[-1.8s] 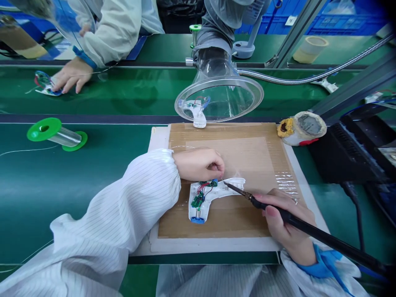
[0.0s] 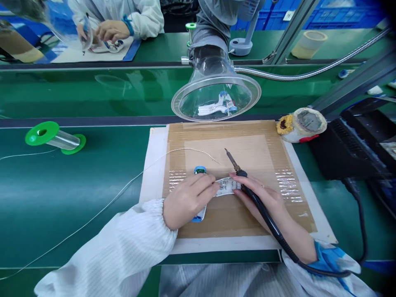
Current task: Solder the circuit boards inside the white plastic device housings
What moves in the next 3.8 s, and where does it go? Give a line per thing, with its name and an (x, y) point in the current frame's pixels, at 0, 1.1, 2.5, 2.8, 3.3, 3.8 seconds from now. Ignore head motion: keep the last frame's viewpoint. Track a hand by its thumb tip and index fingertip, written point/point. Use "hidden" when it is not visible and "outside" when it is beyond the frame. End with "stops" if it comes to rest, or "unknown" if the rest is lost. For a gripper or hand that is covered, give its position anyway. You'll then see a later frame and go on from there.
black soldering iron: (263, 210) (301, 209) (295, 213) (294, 213) (300, 206) (304, 206)
right hand: (238, 188)/(230, 177) (270, 198)/(261, 185) (266, 200)/(257, 196) (264, 199)/(255, 196) (277, 195)/(265, 192) (276, 193)/(264, 187)

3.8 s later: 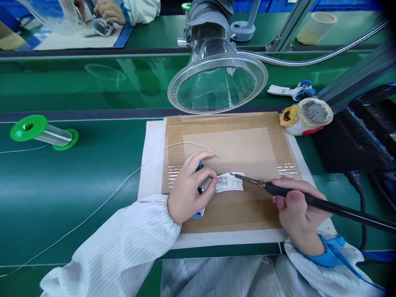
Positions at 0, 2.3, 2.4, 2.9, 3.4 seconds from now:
black soldering iron: (308, 200) hidden (304, 203) (272, 204) (284, 207)

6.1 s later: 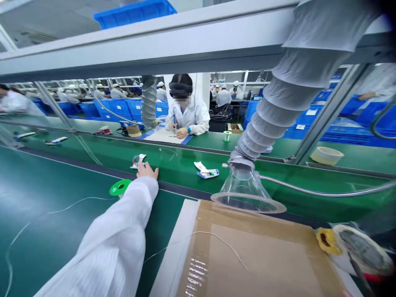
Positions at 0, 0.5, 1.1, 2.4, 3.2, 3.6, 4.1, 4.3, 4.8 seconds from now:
white housing with circuit board: (139, 162) (170, 184) outside outside outside outside outside outside outside
left hand: (158, 167)/(152, 162) (164, 197)/(162, 198) outside outside (252, 295)/outside (252, 289)/outside (256, 292)/outside (237, 254)/(241, 256) (271, 282)/(272, 296)

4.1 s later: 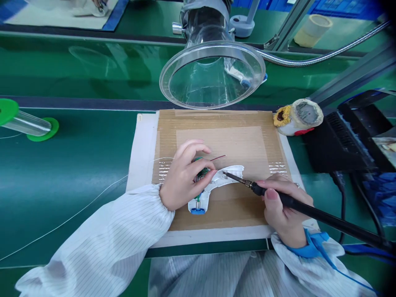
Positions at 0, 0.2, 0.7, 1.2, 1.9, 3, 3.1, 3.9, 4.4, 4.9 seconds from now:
black soldering iron: (291, 202) (292, 205) (265, 194) (264, 195) (289, 202) (262, 197) (262, 198) (290, 203) (263, 196) (274, 197)
white housing with circuit board: (212, 182) (210, 182) (209, 182) (215, 177) (215, 178) (216, 178) (216, 179) (216, 179) (216, 179) (221, 179)
left hand: (213, 169)/(213, 174) (197, 149)/(200, 150) (226, 159)/(226, 166) (212, 173)/(214, 179) (211, 173)/(214, 180) (213, 173)/(213, 181) (213, 172)/(214, 180) (213, 173)/(214, 180) (213, 174)/(215, 179) (214, 176)/(219, 181)
right hand: (261, 188)/(255, 185) (267, 193)/(259, 188) (238, 177)/(237, 163) (242, 177)/(241, 165) (265, 191)/(255, 188) (234, 180)/(233, 165) (235, 180)/(233, 166) (267, 191)/(256, 189) (230, 184)/(235, 163) (235, 185)/(258, 168)

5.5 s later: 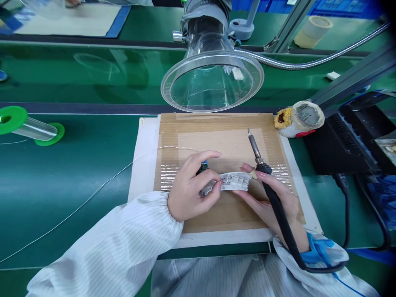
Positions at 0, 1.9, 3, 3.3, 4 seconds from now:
black soldering iron: (273, 198) hidden hidden (255, 177) (254, 184)
white housing with circuit board: (222, 181) (161, 49) stops
left hand: (215, 179)/(220, 184) (161, 130)/(163, 131) (214, 185)/(216, 162) (213, 184)/(216, 162) (203, 173)/(216, 158)

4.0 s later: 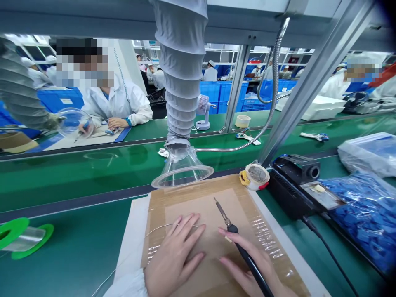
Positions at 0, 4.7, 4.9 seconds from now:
black soldering iron: (244, 252) (246, 247) (256, 248)
right hand: (227, 255)/(225, 235) (229, 243)/(225, 228) (237, 244)/(235, 228)

